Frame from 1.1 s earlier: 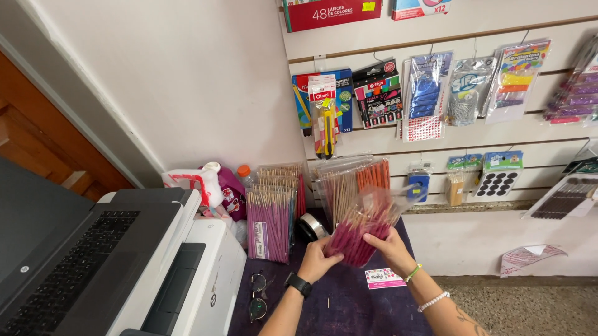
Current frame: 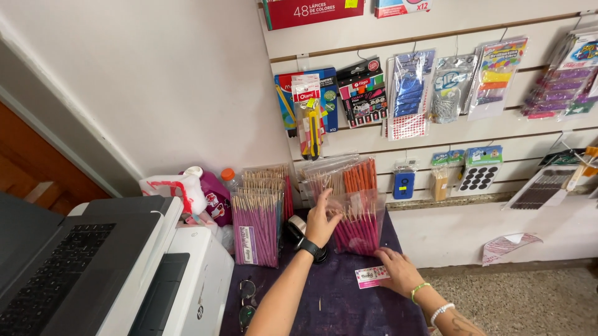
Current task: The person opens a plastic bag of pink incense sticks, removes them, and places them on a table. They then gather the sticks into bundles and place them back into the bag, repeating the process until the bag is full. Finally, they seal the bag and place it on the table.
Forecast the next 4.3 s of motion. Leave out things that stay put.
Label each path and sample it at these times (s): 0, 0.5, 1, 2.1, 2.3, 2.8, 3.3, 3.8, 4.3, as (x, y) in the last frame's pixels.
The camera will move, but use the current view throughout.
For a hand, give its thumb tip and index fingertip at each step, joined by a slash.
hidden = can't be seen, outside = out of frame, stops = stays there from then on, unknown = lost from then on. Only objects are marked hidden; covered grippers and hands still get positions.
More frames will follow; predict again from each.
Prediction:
clear plastic bag of pink sticks: (358, 224) (359, 229) (357, 227) (355, 223) (355, 226) (360, 225) (360, 226) (363, 228) (372, 233)
pink and white label card: (373, 276) (380, 276) (388, 174) (369, 153) (360, 169) (366, 192) (362, 205) (369, 202) (384, 205)
left hand: (342, 215)/(332, 189) (341, 203)/(346, 206) (346, 201)/(355, 205) (350, 198)/(345, 197) (353, 199)/(344, 195) (346, 197)/(338, 195) (347, 198)/(338, 195) (352, 191)/(344, 188) (373, 214)/(367, 188)
right hand: (379, 281)/(375, 253) (384, 270)/(384, 273) (390, 179)/(395, 177) (370, 161)/(374, 140) (363, 174)/(364, 157) (378, 186)/(375, 188) (366, 198)/(365, 197) (371, 196)/(368, 195) (385, 196)/(382, 196)

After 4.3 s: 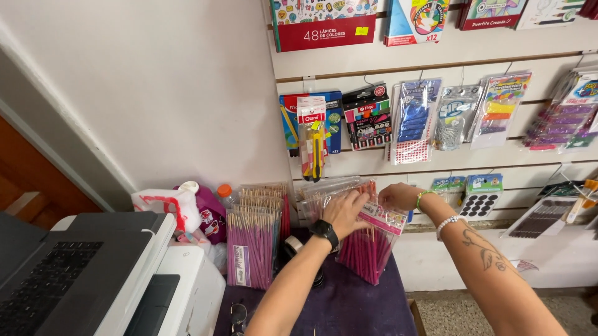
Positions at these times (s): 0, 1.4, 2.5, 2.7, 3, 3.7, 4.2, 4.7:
clear plastic bag of pink sticks: (370, 245) (374, 241) (372, 242) (378, 247) (380, 245) (376, 251) (379, 259) (374, 256)
pink and white label card: (382, 217) (384, 225) (372, 237) (379, 245) (381, 240) (377, 243) (378, 251) (373, 254)
left hand: (372, 225)/(366, 200) (375, 192)/(369, 193) (366, 205)/(361, 199) (360, 207)/(354, 203) (353, 205)/(346, 203) (353, 204)/(346, 209) (355, 223)/(348, 220) (350, 227)/(342, 218)
right hand: (383, 208)/(380, 209) (384, 222)/(380, 214) (399, 222)/(399, 217) (404, 218)/(406, 215) (403, 217)/(408, 215) (401, 222)/(406, 219) (402, 227)/(403, 224) (402, 232)/(404, 230)

